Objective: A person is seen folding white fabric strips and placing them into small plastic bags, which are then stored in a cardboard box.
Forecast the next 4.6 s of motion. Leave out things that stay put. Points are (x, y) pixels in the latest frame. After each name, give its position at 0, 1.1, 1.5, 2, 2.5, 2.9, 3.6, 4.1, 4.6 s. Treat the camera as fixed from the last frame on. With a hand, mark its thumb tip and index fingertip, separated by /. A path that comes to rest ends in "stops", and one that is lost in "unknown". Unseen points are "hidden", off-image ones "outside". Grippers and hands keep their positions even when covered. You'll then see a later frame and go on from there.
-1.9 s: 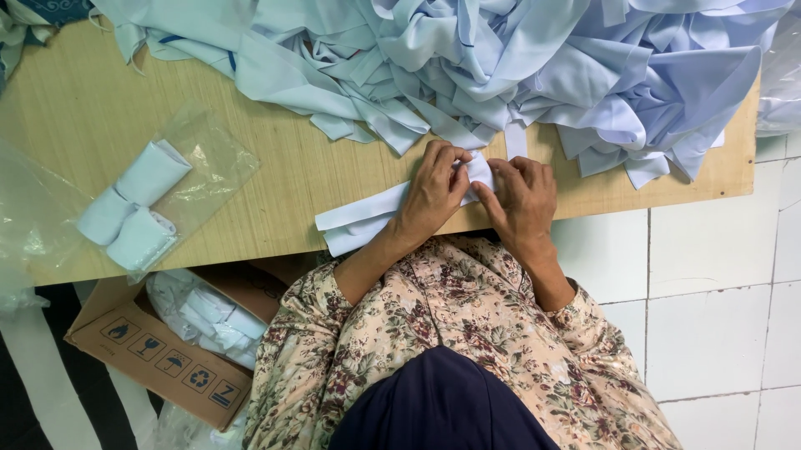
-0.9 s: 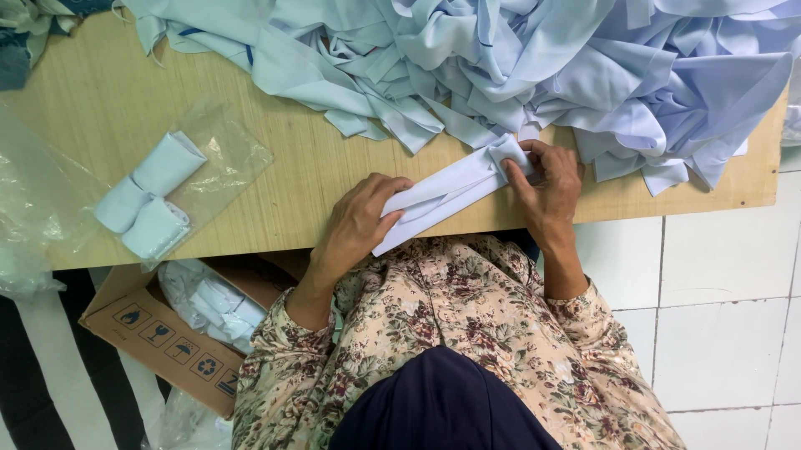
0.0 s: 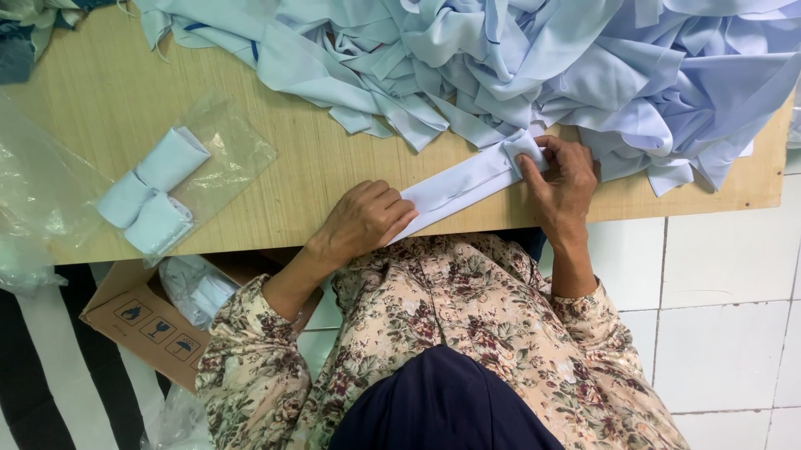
white fabric strip: (463, 185) (465, 187) (471, 185) (453, 187) (450, 188) (439, 190) (428, 208) stops
left hand: (414, 214)/(404, 210) (414, 206)/(465, 188) (413, 207)/(466, 188) (418, 207)/(451, 202) (418, 213)/(441, 190) (425, 211)/(437, 179) (425, 207)/(418, 163) (418, 202)/(420, 177) (417, 209)/(417, 172)
right hand: (524, 154)/(539, 143) (501, 174)/(494, 165) (490, 173)/(506, 143) (464, 183)/(459, 158) (455, 186)/(470, 143) (448, 187)/(445, 147) (445, 203)/(423, 184) (444, 213)/(448, 169) (435, 205)/(430, 166)

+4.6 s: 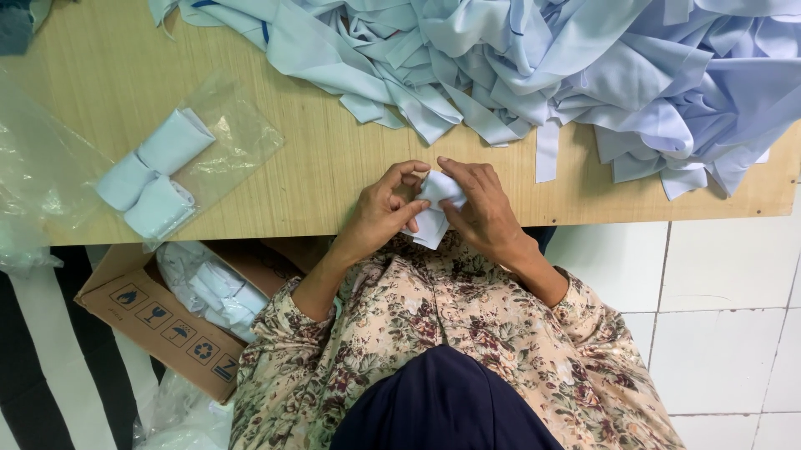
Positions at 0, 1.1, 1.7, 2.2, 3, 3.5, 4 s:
white fabric strip: (436, 205) (423, 217) (417, 220) (370, 178) (358, 143) (335, 167) (282, 173)
clear plastic bag of fabric rolls: (179, 166) (179, 166) (179, 166) (179, 166) (213, 172) (210, 190) (216, 190)
left hand: (426, 205)/(428, 167) (408, 212)/(424, 202) (416, 230)/(426, 207) (365, 205)/(336, 156) (299, 178)/(295, 168) (313, 197)/(310, 190) (322, 193)/(321, 187)
right hand: (444, 201)/(442, 161) (438, 222)/(430, 205) (424, 225)/(415, 196) (382, 187)/(369, 151) (366, 142)/(357, 109) (338, 170)/(332, 146) (281, 186)/(293, 179)

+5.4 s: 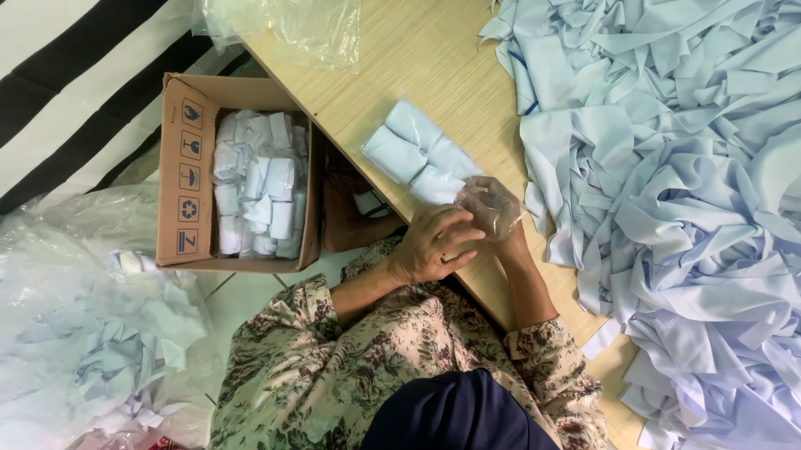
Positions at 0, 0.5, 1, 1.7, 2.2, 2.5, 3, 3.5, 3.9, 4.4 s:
white fabric strip: (437, 186) (434, 190) (428, 192) (351, 220) (265, 226) (272, 222) hidden hidden hidden hidden
clear plastic bag of fabric rolls: (429, 164) (428, 166) (412, 167) (332, 188) (261, 197) (276, 199) (272, 194) stops
empty clear plastic bag: hidden hidden hidden (313, 20) (313, 20) (313, 20) (313, 20) (414, 162) (427, 171) (447, 153)
left hand: (476, 250)/(483, 231) (463, 231)/(459, 225) (422, 201)/(420, 202) (317, 199)/(319, 176) (260, 218)/(220, 192) (269, 217)/(247, 182) (317, 77)/(304, 44) (455, 190)/(469, 158) (459, 171)/(470, 147) (461, 126)/(480, 100)
right hand: (465, 204)/(463, 182) (487, 221)/(472, 215) (449, 242)/(452, 205) (333, 207)/(334, 179) (297, 213)/(295, 164) (293, 241)/(280, 226) (369, 110)/(357, 92) (501, 147)/(500, 128) (470, 211)/(476, 187) (628, 185)/(634, 172)

